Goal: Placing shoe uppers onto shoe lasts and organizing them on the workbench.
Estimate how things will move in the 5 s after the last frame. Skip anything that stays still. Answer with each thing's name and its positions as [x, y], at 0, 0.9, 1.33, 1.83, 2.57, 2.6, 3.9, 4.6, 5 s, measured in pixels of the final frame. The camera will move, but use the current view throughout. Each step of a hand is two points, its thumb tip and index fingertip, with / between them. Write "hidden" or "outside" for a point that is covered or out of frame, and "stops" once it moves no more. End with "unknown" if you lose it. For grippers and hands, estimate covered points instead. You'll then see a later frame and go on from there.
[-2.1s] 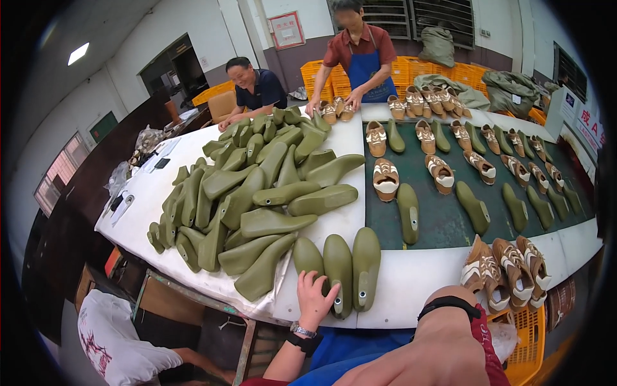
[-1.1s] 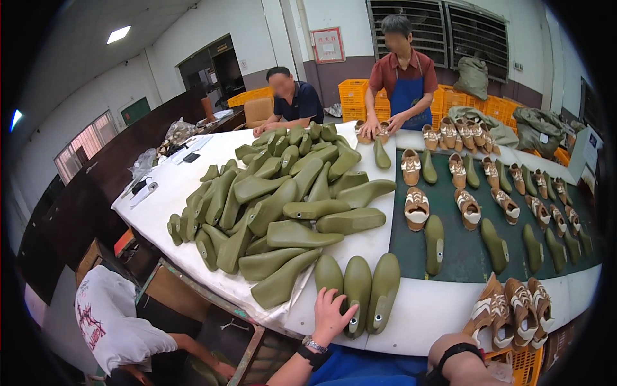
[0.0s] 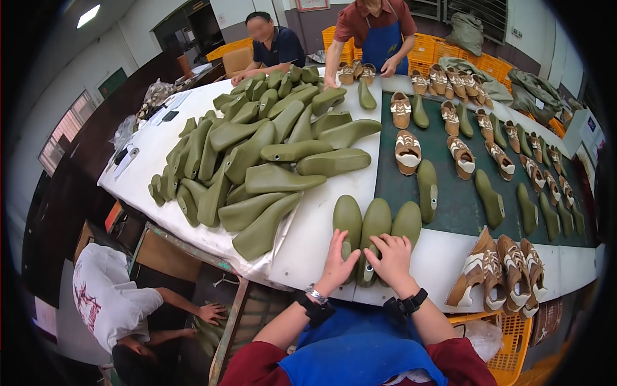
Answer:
green shoe last: [265, 228] [289, 228] [331, 235] stops
green shoe last: [281, 179] [281, 179] [281, 179] [281, 179] [345, 186] [346, 186] [380, 181] [304, 215] [314, 220]
left hand: [355, 253]/[344, 233] [285, 253]/[273, 233] [338, 251]/[324, 227] [293, 208]/[284, 194] [322, 194]/[311, 184] [326, 196]/[316, 186] [361, 188]/[359, 170] [294, 213]/[275, 212] [311, 236]/[298, 219]
right hand: [367, 252]/[374, 239] [366, 254]/[373, 241] [375, 254]/[383, 243] [381, 250]/[389, 239] [381, 249]/[390, 240] [380, 248]/[389, 239] [375, 251]/[385, 242] [375, 248]/[384, 240] [380, 247]/[387, 241]

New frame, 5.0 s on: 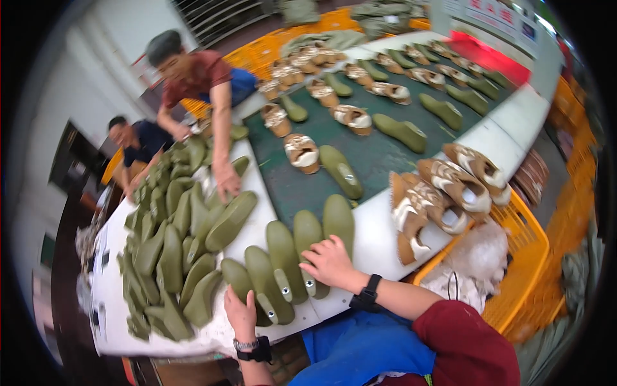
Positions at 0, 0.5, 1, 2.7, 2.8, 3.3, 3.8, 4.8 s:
left hand: [249, 295]/[230, 288] [258, 287]/[242, 280] [261, 296]/[245, 288] [319, 321]/[322, 318] [314, 338]/[316, 335] [332, 379]/[332, 375] outside [338, 346]/[337, 359]
right hand: [303, 266]/[306, 256] [301, 258]/[304, 250] [327, 286]/[319, 272] [441, 316]/[444, 313] [437, 320]/[438, 316] [431, 315]/[435, 309] [413, 336]/[408, 335] [425, 320]/[424, 316]

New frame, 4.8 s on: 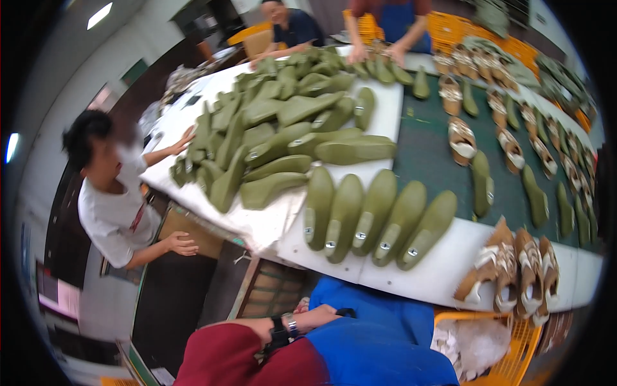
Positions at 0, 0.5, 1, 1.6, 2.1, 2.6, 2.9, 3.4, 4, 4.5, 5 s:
green shoe last: [428, 229] [428, 229] [440, 226] [441, 191] [436, 163] [446, 171] stops
brown and white shoe upper: [484, 262] [484, 262] [484, 262] [484, 262] [484, 262] [484, 262] [484, 262] [478, 259] [406, 259] [408, 250] [405, 231]
left hand: [348, 315]/[335, 324] [337, 328]/[320, 332] [350, 229]/[347, 207] [351, 229]/[344, 213] [344, 228]/[338, 212] [344, 227]/[338, 212] [336, 222]/[332, 207] [336, 222]/[332, 209] [366, 208]/[372, 206] [349, 203]/[356, 202] [349, 222]/[340, 210]
right hand: [423, 356]/[423, 353] [420, 304]/[422, 302] [404, 260]/[412, 245] [440, 210]/[451, 186] [433, 185]/[438, 163] [423, 204]/[431, 188] [466, 262]/[477, 253] [488, 275]/[492, 265] [467, 263]/[452, 256] [459, 250]/[450, 252] [429, 237]/[429, 231]

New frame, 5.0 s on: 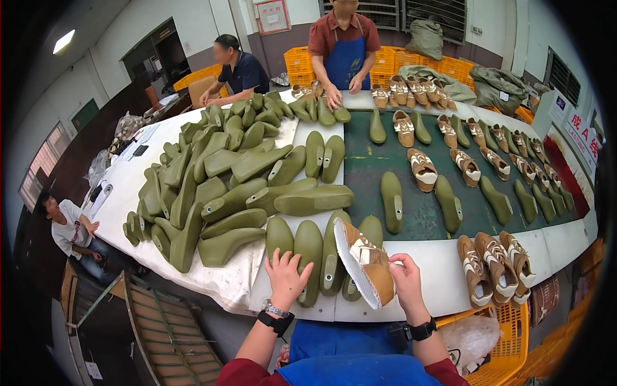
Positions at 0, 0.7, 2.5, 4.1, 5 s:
green shoe last: [371, 234] [371, 234] [371, 234] [371, 234] [396, 245]
brown and white shoe upper: [365, 263] [364, 265] [364, 265] [377, 169] [377, 169]
right hand: [390, 264]/[388, 258] [390, 277]/[386, 281] [391, 280]/[386, 285] [358, 204]/[356, 197] [341, 270]/[342, 270]

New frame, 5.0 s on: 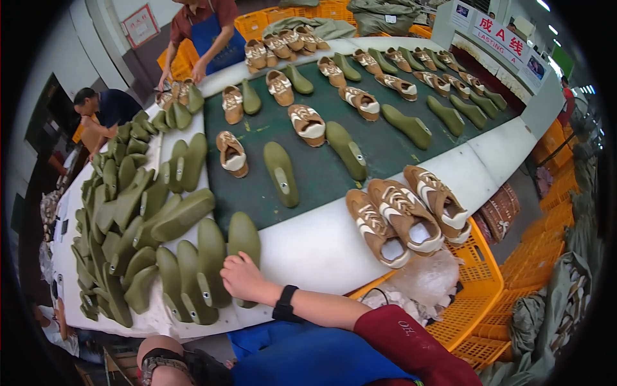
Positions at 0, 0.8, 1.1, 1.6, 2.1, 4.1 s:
green shoe last: [244, 249] [219, 266] [220, 273] [226, 270] [239, 262] [240, 253]
right hand: [225, 280]/[226, 278] [239, 272]/[239, 269] [240, 272]/[240, 269] [239, 267]/[239, 264] [245, 261]/[245, 258] [234, 274]/[232, 271]

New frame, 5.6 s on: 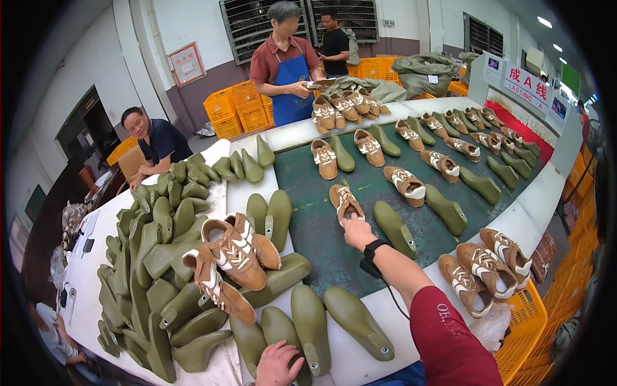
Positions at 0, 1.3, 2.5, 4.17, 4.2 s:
green shoe last: [358, 321] [345, 289] [329, 247] stops
brown and white shoe upper: [346, 205] [359, 201] stops
bunch of brown shoe uppers: [226, 268] [226, 268] [229, 264] [267, 296] [275, 298]
brown and white shoe upper: [258, 241] [258, 241] [257, 232] [470, 304] [464, 302]
left hand: [302, 360]/[298, 351] [285, 355]/[274, 344] [274, 345]/[258, 332] [245, 336]/[248, 319] [252, 338]/[255, 322]
right hand: [348, 231]/[347, 225] [355, 309]/[347, 296] [254, 257]/[271, 230] [465, 262]/[457, 247] [459, 259]/[451, 245]

